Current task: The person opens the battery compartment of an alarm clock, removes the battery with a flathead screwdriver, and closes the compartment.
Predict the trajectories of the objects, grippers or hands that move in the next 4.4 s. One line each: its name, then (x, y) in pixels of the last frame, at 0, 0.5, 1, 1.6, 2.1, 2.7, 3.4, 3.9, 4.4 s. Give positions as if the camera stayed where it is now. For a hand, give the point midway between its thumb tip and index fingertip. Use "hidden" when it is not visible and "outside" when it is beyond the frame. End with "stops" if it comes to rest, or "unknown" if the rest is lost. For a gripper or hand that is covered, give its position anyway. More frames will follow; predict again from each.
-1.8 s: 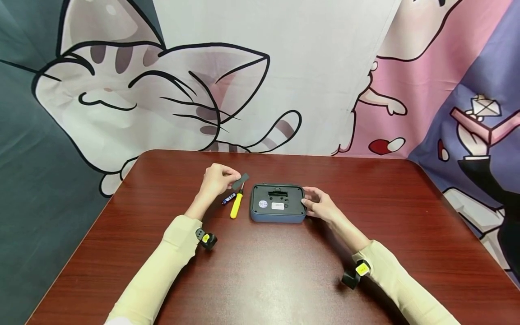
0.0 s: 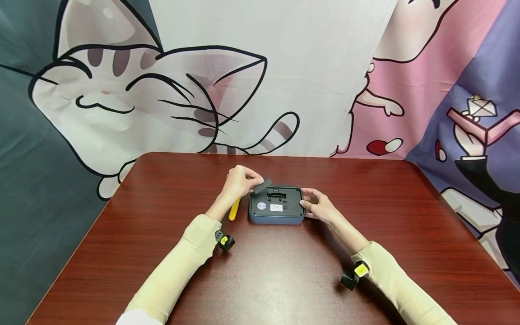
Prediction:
black battery cover: (262, 186) (265, 187) (270, 188) (274, 190) (276, 190) stops
left hand: (262, 181) (265, 182) (271, 182) (275, 184) (277, 185) stops

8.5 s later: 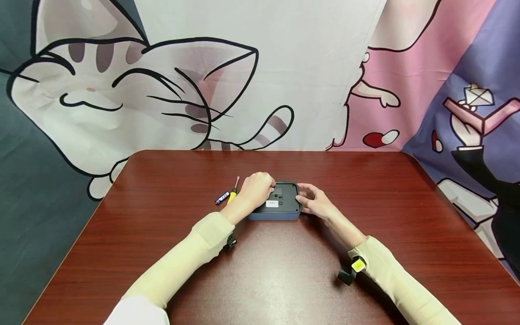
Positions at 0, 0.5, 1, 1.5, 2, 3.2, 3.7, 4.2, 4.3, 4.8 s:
left hand: (274, 187) (274, 193) (277, 197) (277, 198) (276, 198) (277, 200) (276, 200) (265, 193) (261, 190) (249, 184)

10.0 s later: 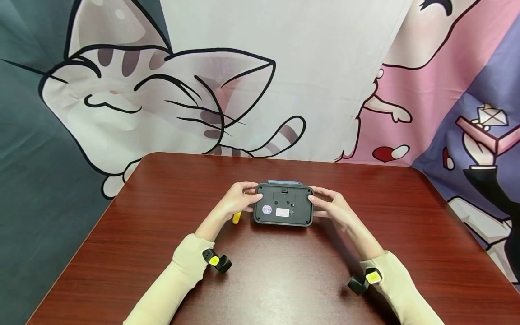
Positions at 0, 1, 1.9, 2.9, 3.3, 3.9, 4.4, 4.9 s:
left hand: (259, 191) (260, 195) (261, 196) (260, 188) (261, 191) (259, 195) (261, 201) (262, 206)
right hand: (307, 194) (309, 201) (310, 206) (308, 205) (311, 207) stops

